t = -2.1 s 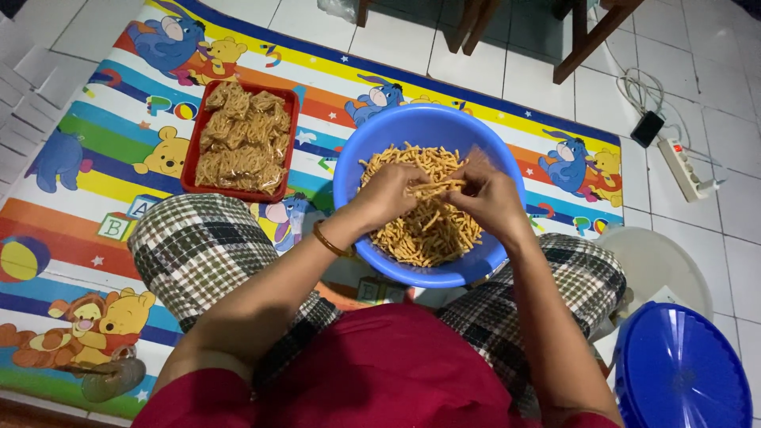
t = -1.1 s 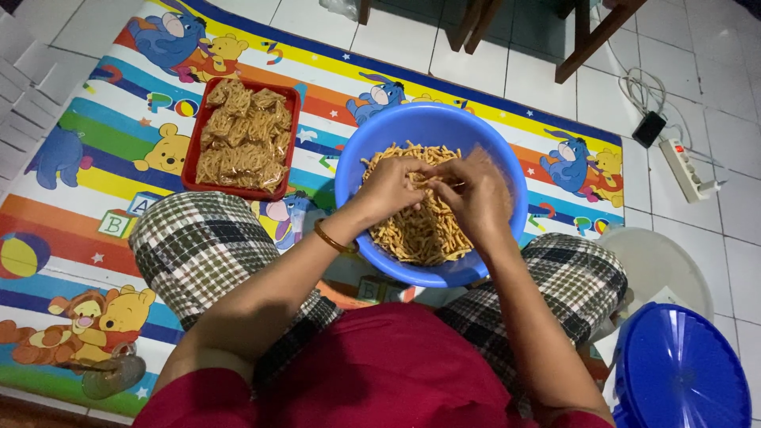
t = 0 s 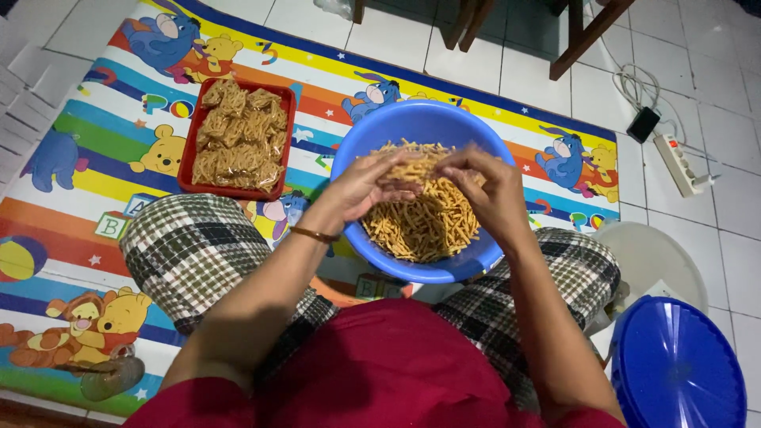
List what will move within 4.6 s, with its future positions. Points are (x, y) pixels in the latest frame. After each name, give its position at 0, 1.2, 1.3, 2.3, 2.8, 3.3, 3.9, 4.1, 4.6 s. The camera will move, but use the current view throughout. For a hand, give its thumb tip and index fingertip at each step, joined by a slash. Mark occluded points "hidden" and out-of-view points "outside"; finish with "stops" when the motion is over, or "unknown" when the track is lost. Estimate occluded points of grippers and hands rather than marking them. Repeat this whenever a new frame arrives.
small clear plastic bag of snack sticks: (414, 168) (424, 174) (424, 175) (435, 180) stops
left hand: (400, 151)/(413, 153) (403, 181)/(408, 168) (403, 182)/(408, 168) (408, 190)/(414, 173) (413, 192)/(421, 174) (408, 189)/(413, 171) (414, 193)/(422, 175) stops
right hand: (442, 170)/(439, 167) (449, 239)/(457, 218) (450, 240)/(456, 220) (496, 165)/(511, 150) (466, 174)/(475, 162) (474, 167)/(475, 155) (464, 166)/(467, 156) (471, 160)/(473, 151) (479, 158)/(487, 144)

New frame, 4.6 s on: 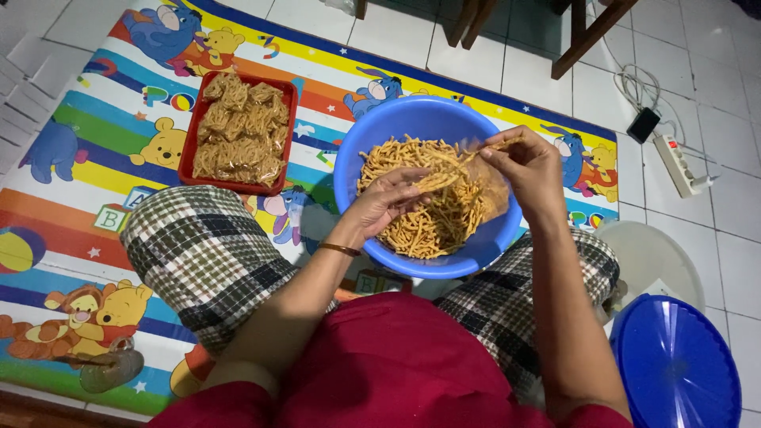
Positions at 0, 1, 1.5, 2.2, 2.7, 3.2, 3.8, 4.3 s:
small clear plastic bag of snack sticks: (440, 176) (434, 180) (430, 180) (429, 179) (419, 170) (412, 166) (420, 170) (436, 180)
left hand: (416, 190)/(425, 171) (413, 188)/(422, 171) (418, 186)/(426, 169) (416, 186)/(423, 169) (405, 171)/(406, 158) (406, 166)/(411, 149) (408, 184)/(406, 162) (420, 204)/(421, 170)
right hand: (480, 155)/(489, 142) (460, 162)/(467, 154) (443, 172)/(448, 159) (447, 169)/(444, 159) (467, 156)/(466, 145) (421, 216)/(421, 206) (449, 211)/(446, 194) (502, 181)/(509, 166)

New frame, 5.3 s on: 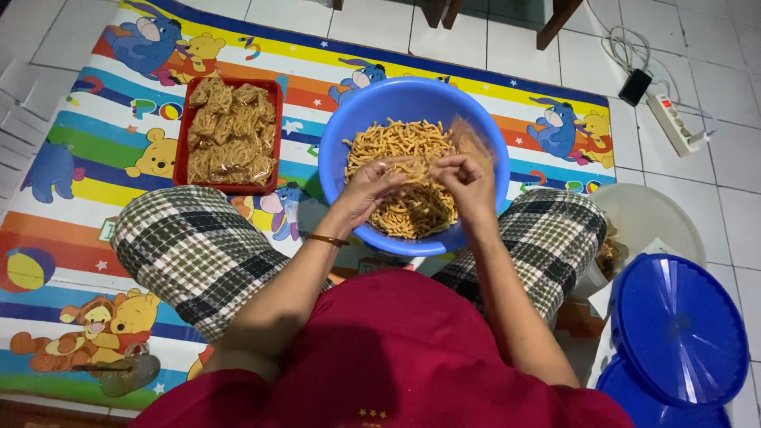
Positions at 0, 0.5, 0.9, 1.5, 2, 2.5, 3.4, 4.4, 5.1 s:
small clear plastic bag of snack sticks: (410, 169) (405, 158) (408, 160) (403, 164) (403, 157) (410, 160) (381, 143) (401, 159) (381, 148)
left hand: (402, 175)/(406, 159) (396, 173)/(395, 151) (396, 174)/(396, 154) (398, 175)/(395, 156) (395, 170)/(393, 147) (403, 183)/(399, 151) (377, 161)/(373, 139) (401, 182)/(396, 153) (380, 165)/(374, 147)
right hand: (438, 171)/(437, 160) (436, 220)/(442, 208) (466, 178)/(473, 166) (416, 160)/(423, 150) (429, 209)/(439, 206) (470, 151)/(472, 142) (435, 174)/(438, 166) (430, 149)/(434, 142) (403, 192)/(398, 184)

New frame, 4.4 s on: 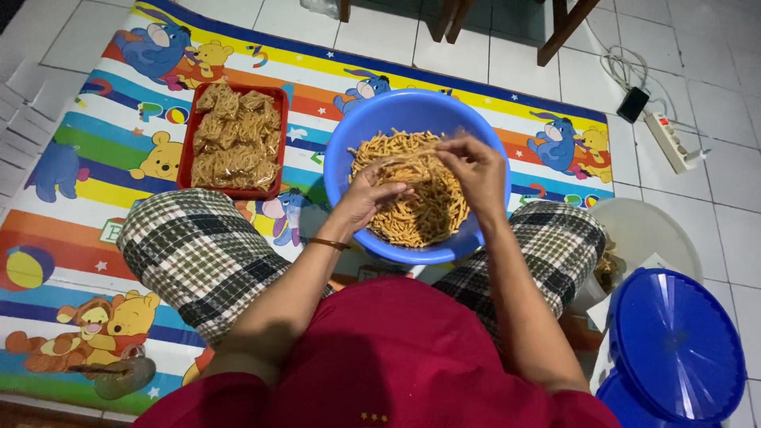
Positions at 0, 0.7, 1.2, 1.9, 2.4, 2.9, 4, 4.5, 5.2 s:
small clear plastic bag of snack sticks: (407, 164) (387, 153) (399, 161) (396, 153) (391, 154) (408, 164) (375, 150) (393, 156) (399, 171)
left hand: (405, 187)/(401, 159) (385, 169)/(379, 152) (395, 186)/(391, 164) (388, 174)/(387, 151) (389, 173)/(386, 153) (402, 186)/(402, 168) (367, 158)/(370, 142) (393, 171)/(386, 148) (409, 188)/(406, 163)
right hand: (435, 156)/(440, 149) (407, 197)/(402, 189) (473, 144)/(484, 137) (446, 153)/(445, 147) (408, 213)/(411, 209) (457, 155)/(454, 151) (425, 170)/(426, 166) (432, 168)/(436, 166) (429, 161)/(436, 153)

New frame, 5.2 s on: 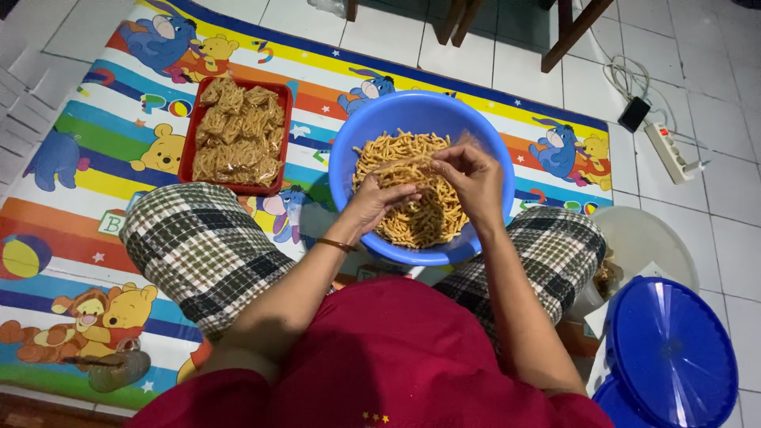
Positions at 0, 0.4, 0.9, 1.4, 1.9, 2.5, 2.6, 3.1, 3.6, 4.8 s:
small clear plastic bag of snack sticks: (402, 174) (402, 174) (408, 174) (399, 176) (418, 171) (423, 176) (421, 176) (415, 180) (410, 177) (388, 154)
left hand: (411, 191)/(408, 165) (410, 191)/(408, 167) (408, 180)/(411, 165) (409, 187)/(411, 171) (390, 159)/(400, 160) (407, 175)/(414, 156) (416, 190)/(416, 157) (415, 195)/(414, 167) (415, 187)/(416, 165) (368, 137)/(382, 128)
right hand: (432, 164)/(439, 156) (423, 171)/(431, 161) (438, 167)/(444, 158) (422, 175)/(428, 159) (448, 187)/(450, 178) (442, 184)/(445, 175) (442, 186)/(443, 177) (438, 189)/(437, 176) (432, 193)/(434, 172) (436, 150)/(436, 142)

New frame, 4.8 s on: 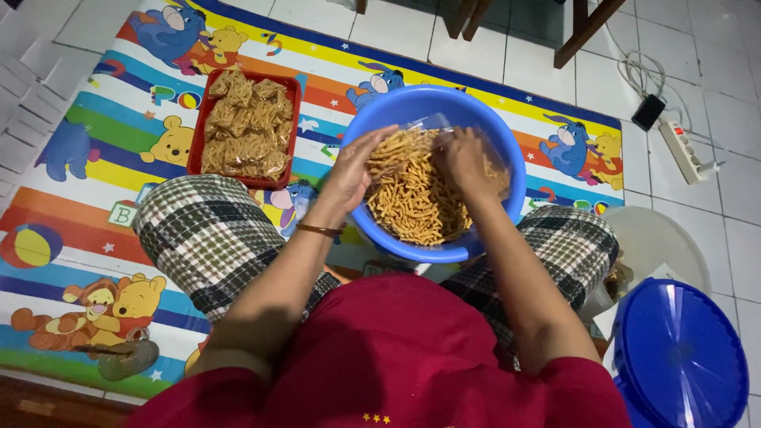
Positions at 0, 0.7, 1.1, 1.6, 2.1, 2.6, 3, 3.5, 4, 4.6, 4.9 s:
small clear plastic bag of snack sticks: (400, 150) (425, 162) (424, 170) (431, 165) (429, 164) (427, 165) (421, 171) (412, 169) (391, 147) (411, 156) (422, 162)
left hand: (380, 132)/(394, 123) (418, 173)/(416, 152) (423, 177)/(422, 155) (423, 175)/(422, 153) (423, 177)/(421, 153) (430, 175)/(426, 147) (426, 184)/(421, 162) (424, 178)/(418, 157) (396, 145)/(393, 129) (381, 134)/(406, 139) (420, 173)/(417, 153)
right hand: (446, 147)/(446, 139) (471, 161)/(477, 154) (459, 163)/(461, 154) (470, 153)/(483, 142) (470, 150)/(494, 129) (468, 153)/(492, 130) (456, 157)/(482, 127) (468, 156)/(458, 129) (437, 201)/(438, 184) (492, 159)/(505, 154) (490, 156)/(500, 152)

